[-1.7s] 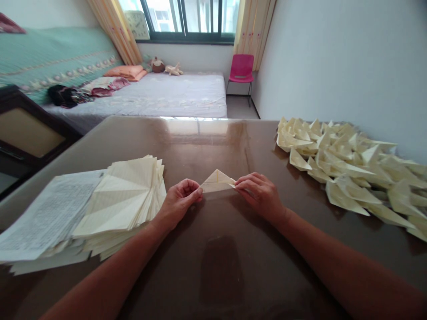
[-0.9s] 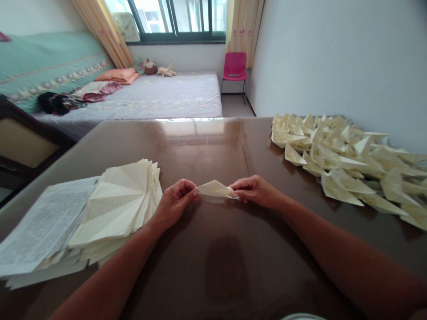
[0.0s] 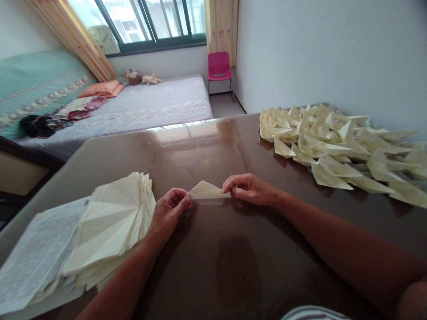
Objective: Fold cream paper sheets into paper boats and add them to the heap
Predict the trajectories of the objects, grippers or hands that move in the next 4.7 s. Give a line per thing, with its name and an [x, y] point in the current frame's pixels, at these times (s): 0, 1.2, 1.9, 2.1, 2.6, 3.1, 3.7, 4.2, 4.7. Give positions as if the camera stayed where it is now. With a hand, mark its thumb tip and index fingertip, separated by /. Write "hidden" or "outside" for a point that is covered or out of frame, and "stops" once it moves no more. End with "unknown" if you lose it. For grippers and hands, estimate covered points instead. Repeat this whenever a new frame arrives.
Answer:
cream folded paper boat: [206, 190] [204, 186] [208, 186] [209, 189] [208, 187] [212, 206] [211, 211] [216, 212] [216, 210]
left hand: [193, 197]/[189, 198] [193, 197]/[189, 197] [193, 197]/[194, 198] [194, 198]/[194, 201] [192, 196]/[191, 203] [207, 213]/[204, 212] [211, 217]/[210, 203] [212, 211]/[210, 201] [205, 218]/[208, 210]
right hand: [229, 194]/[225, 196] [227, 188]/[225, 184] [224, 187]/[225, 191] [224, 191]/[229, 196] [226, 189]/[235, 198] [217, 218]/[204, 191] [222, 218]/[204, 198] [220, 207]/[208, 198] [226, 204]/[217, 203]

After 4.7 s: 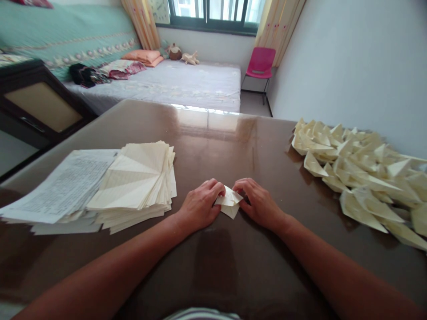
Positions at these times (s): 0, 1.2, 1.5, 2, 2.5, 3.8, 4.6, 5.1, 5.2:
left hand: [217, 204]/[223, 198] [223, 215]/[234, 208] [227, 218]/[234, 211] [223, 207]/[231, 200] [219, 213]/[226, 199] [229, 224]/[237, 197] [222, 201]/[228, 197] [226, 197]/[228, 196] [225, 195]/[228, 192]
right hand: [241, 199]/[234, 194] [250, 203]/[233, 204] [253, 201]/[241, 203] [232, 224]/[225, 188] [230, 232]/[225, 190] [238, 207]/[230, 182] [240, 202]/[234, 193] [241, 194]/[238, 195] [241, 191]/[237, 192]

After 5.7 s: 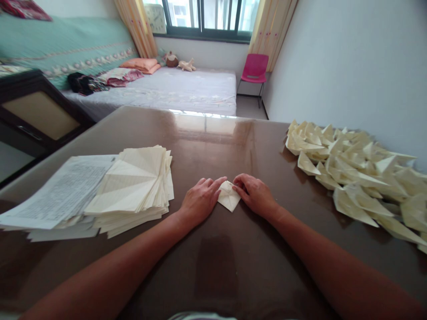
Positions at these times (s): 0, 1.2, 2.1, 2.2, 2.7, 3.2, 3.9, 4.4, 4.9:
left hand: [221, 191]/[225, 179] [220, 201]/[232, 192] [220, 192]/[219, 191] [221, 193]/[219, 191] [222, 203]/[224, 204] [221, 194]/[227, 187] [224, 204]/[228, 197] [221, 207]/[227, 197] [219, 203]/[222, 200]
right hand: [235, 187]/[235, 186] [241, 196]/[240, 192] [231, 199]/[234, 182] [231, 199]/[233, 186] [235, 202]/[231, 199] [238, 196]/[239, 198] [237, 199]/[232, 194] [250, 214]/[243, 210] [248, 216]/[243, 213]

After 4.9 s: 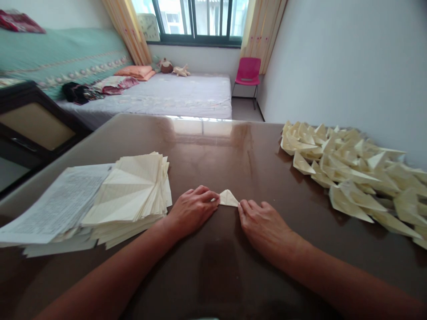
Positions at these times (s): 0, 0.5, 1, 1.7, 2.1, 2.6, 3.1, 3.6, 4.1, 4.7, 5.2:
cream folded paper boat: [228, 199] [226, 199] [223, 194] [224, 204] [222, 206] [223, 206] [222, 207] [223, 208] [222, 209] [222, 207] [223, 204]
left hand: [217, 208]/[221, 204] [217, 207]/[221, 203] [214, 195]/[217, 190] [224, 203]/[228, 190] [225, 205]/[230, 191] [223, 206]/[231, 189] [226, 207]/[232, 190] [223, 209]/[232, 189] [220, 210]/[232, 189] [220, 209]/[231, 189] [218, 206]/[224, 189]
right hand: [247, 219]/[242, 217] [239, 210]/[235, 206] [230, 202]/[225, 190] [226, 210]/[221, 199] [225, 210]/[222, 203] [226, 210]/[224, 203] [225, 211]/[225, 206] [226, 213]/[224, 206] [226, 214]/[222, 204] [227, 213]/[222, 203] [231, 207]/[226, 198]

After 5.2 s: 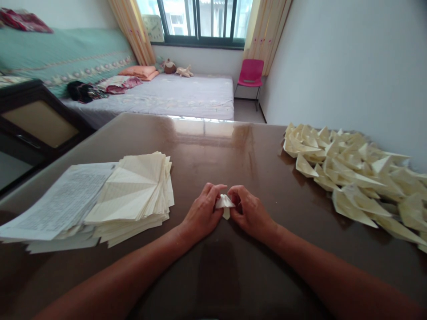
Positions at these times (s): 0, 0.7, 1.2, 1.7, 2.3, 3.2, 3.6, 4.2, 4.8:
left hand: [220, 207]/[227, 190] [222, 208]/[224, 210] [227, 216]/[231, 207] [224, 222]/[230, 212] [226, 224]/[230, 213] [227, 222]/[227, 216] [225, 214]/[226, 206] [222, 203]/[223, 202] [221, 207]/[224, 205]
right hand: [233, 208]/[229, 199] [237, 207]/[230, 206] [231, 209]/[230, 206] [236, 207]/[223, 199] [235, 210]/[224, 197] [236, 216]/[231, 212] [231, 208]/[226, 197] [230, 205]/[227, 202] [230, 205]/[227, 206]

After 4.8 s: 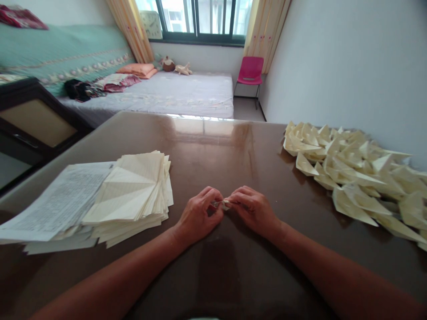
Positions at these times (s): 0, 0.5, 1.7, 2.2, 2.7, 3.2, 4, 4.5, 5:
cream folded paper boat: [225, 204] [224, 206] [229, 217] [228, 213] [228, 207] [230, 204] [224, 182] [224, 188] [226, 193]
left hand: [220, 206]/[224, 205] [221, 209]/[223, 208] [222, 217]/[225, 215] [222, 206]/[223, 208] [221, 204]/[221, 202] [224, 203]/[224, 201] [207, 181]/[206, 181] [213, 189]/[212, 188] [213, 193]/[215, 193]
right hand: [229, 205]/[226, 206] [228, 210]/[225, 207] [230, 219]/[228, 216] [231, 208]/[229, 209] [232, 205]/[228, 208] [234, 199]/[231, 202] [245, 181]/[244, 180] [232, 207]/[228, 189] [232, 202]/[237, 203]

